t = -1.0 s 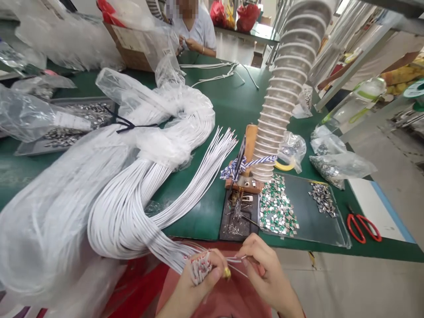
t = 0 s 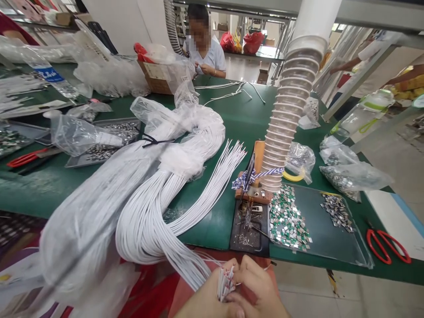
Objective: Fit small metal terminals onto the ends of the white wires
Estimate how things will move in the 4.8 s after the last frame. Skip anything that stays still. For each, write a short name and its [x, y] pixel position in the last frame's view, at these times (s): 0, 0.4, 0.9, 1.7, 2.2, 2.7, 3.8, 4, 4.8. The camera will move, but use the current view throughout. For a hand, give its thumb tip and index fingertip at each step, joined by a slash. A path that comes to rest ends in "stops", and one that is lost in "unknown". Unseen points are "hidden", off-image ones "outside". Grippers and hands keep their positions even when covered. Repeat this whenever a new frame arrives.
bundle of white wires: [180, 257] [178, 256] [179, 255] [175, 249] [171, 241] [173, 240] [179, 241] stops
small green and metal terminal: hidden hidden hidden hidden hidden [289, 213] [249, 247] [248, 247] [248, 243]
left hand: outside/[241, 288] [247, 317]/[255, 294] [244, 283]/[240, 288] [244, 261]/[245, 273] [239, 243]/[241, 247] [243, 247]/[245, 253] [242, 246]/[244, 252] [240, 245]/[242, 250] [240, 239]/[241, 245]
right hand: [230, 290]/[230, 294] [241, 293]/[240, 302] [251, 278]/[249, 284] [250, 264]/[248, 276] [273, 244]/[268, 252] [291, 213]/[291, 218] [252, 249]/[250, 246] [251, 251]/[247, 245] [261, 241]/[259, 247]

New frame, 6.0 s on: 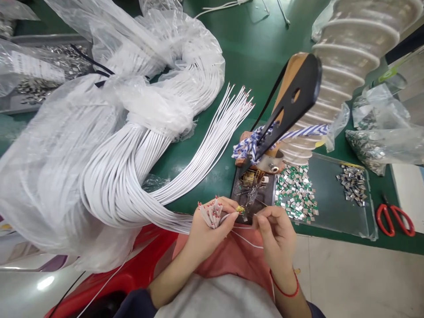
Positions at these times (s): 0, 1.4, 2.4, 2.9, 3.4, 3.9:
left hand: [237, 213]/[235, 218] [240, 215]/[239, 222] [243, 217]/[241, 231] [247, 225]/[244, 238] [240, 212]/[237, 224] [240, 210]/[237, 222]
right hand: [259, 214]/[257, 220] [252, 217]/[247, 219] [251, 222]/[249, 215] [249, 227]/[246, 221] [261, 217]/[256, 218] [251, 216]/[251, 221]

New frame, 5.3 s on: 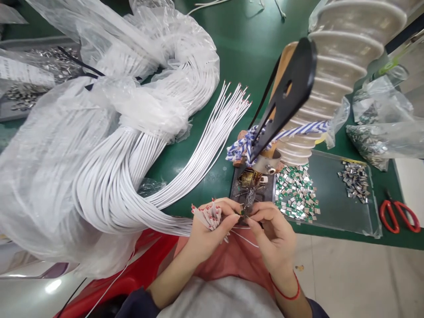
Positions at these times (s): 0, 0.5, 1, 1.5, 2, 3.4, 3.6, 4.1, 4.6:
bundle of white wires: [154, 219] [152, 221] [154, 221] [154, 220] [159, 225] [160, 226] [162, 226] [154, 218] [156, 222]
small green and metal terminal: [243, 217] [238, 217] [242, 212] [240, 215] [243, 247] hidden hidden hidden hidden
left hand: [239, 213]/[235, 225] [233, 218]/[228, 230] [237, 213]/[233, 227] [237, 216]/[232, 228] [242, 247]/[235, 262] [240, 237]/[240, 255] [248, 251]/[246, 266] [244, 228]/[249, 232] [246, 233]/[248, 237]
right hand: [249, 218]/[250, 225] [252, 225]/[253, 232] [251, 219]/[249, 224] [256, 221]/[254, 228] [246, 237]/[241, 239] [236, 257]/[235, 267] [251, 246]/[252, 258] [298, 210]/[297, 214] [302, 204]/[302, 207]

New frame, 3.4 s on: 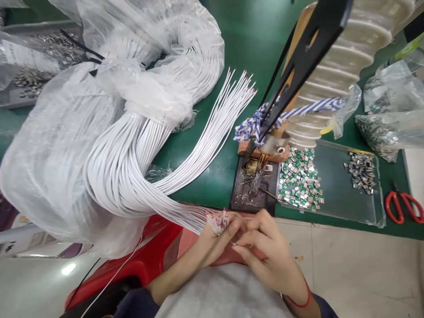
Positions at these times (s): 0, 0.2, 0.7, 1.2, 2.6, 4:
bundle of white wires: [167, 208] [169, 208] [161, 201] [163, 205] stops
small green and metal terminal: hidden hidden hidden [304, 192] [249, 211] [248, 206]
left hand: [244, 221]/[244, 238] [252, 234]/[250, 249] [248, 213]/[253, 217] [250, 218]/[252, 222] [241, 204]/[243, 213] [240, 200]/[243, 210]
right hand: [240, 239]/[239, 248] [255, 229]/[255, 240] [301, 199]/[300, 202] [306, 192]/[306, 195] [254, 218]/[257, 211] [255, 204]/[257, 212]

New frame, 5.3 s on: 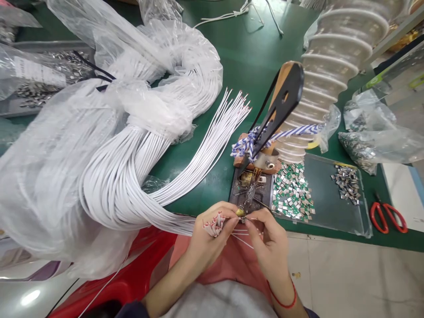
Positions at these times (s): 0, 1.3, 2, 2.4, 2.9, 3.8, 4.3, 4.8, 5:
small green and metal terminal: [242, 220] [245, 216] [244, 211] [243, 212] [241, 211] hidden hidden hidden hidden
left hand: [236, 217]/[239, 225] [239, 218]/[240, 231] [237, 211]/[238, 220] [238, 209]/[237, 220] [236, 213]/[234, 225] [252, 253]/[244, 264] [245, 234]/[246, 238] [243, 225]/[249, 229] [246, 227]/[248, 231]
right hand: [247, 221]/[244, 222] [262, 218]/[259, 223] [252, 213]/[252, 221] [249, 214]/[249, 220] [252, 219]/[250, 224] [241, 252]/[241, 253] [251, 237]/[246, 243] [294, 197]/[291, 199] [295, 195]/[293, 200]

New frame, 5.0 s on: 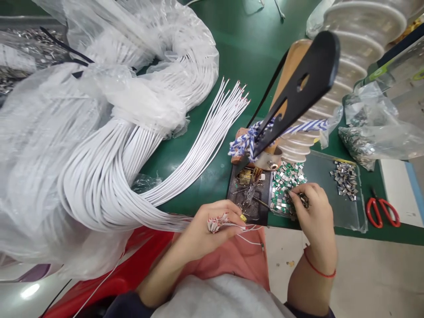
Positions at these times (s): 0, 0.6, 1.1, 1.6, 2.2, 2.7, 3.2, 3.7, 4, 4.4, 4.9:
small green and metal terminal: [290, 192] [245, 221] stops
left hand: [244, 227]/[247, 231] [235, 218]/[236, 227] [235, 213]/[236, 223] stops
right hand: [293, 193]/[292, 198] [247, 222]/[242, 222] [252, 213]/[251, 221] [253, 213]/[251, 220] [249, 216]/[244, 218] [248, 216]/[243, 219] [249, 219]/[243, 220] [253, 213]/[254, 221] [250, 213]/[250, 220] stops

